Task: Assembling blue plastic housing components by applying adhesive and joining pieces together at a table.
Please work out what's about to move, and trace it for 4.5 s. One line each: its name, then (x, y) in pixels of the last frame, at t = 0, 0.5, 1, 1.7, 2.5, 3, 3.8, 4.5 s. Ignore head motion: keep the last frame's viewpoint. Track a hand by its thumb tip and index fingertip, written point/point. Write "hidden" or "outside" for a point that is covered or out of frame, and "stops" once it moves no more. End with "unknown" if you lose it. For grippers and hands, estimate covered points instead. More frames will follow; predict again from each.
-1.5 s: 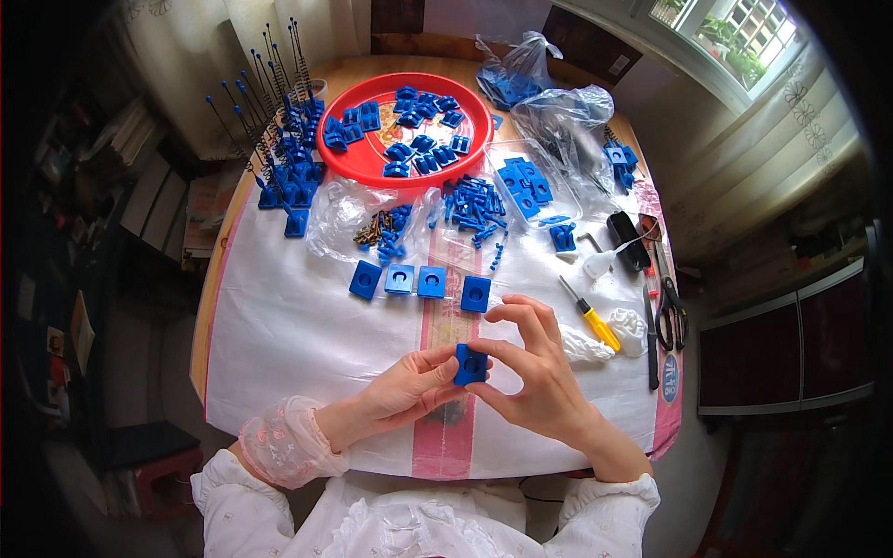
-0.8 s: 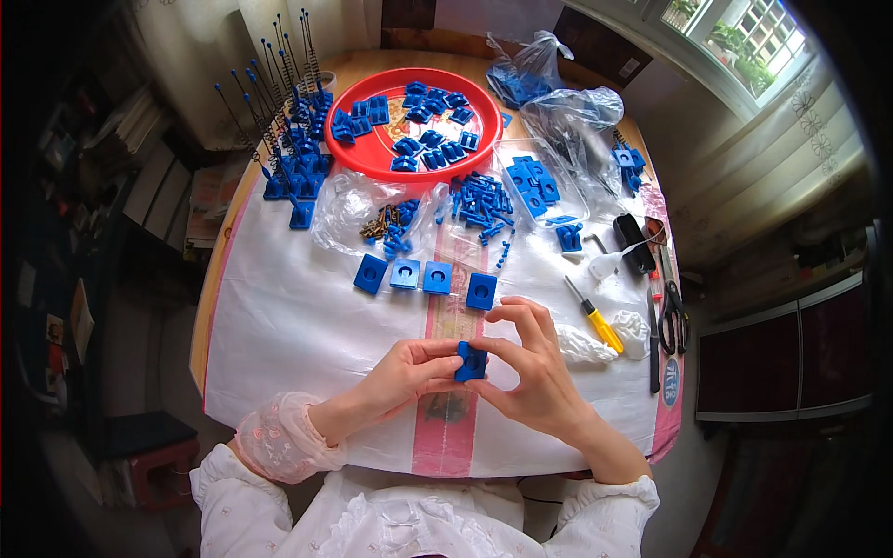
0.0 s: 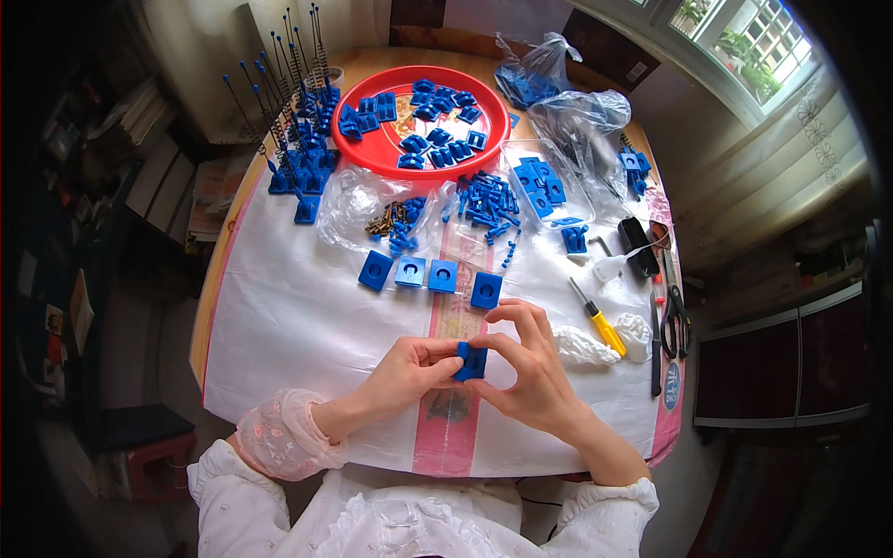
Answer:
blue square plastic housing: (472, 361) (462, 337) (469, 343) (473, 351) (475, 351) (474, 352) (469, 347) (469, 346)
left hand: (459, 362)/(478, 350) (452, 339)/(472, 323) (458, 348)/(478, 326) (462, 353)/(481, 332) (462, 354)/(481, 328) (461, 353)/(480, 331) (458, 343)/(475, 329) (458, 343)/(475, 329)
right hand: (478, 382)/(480, 344) (487, 340)/(486, 315) (482, 341)/(473, 332) (484, 347)/(479, 344) (484, 346)/(481, 344) (482, 347)/(480, 345) (481, 352)/(474, 335) (479, 355)/(473, 335)

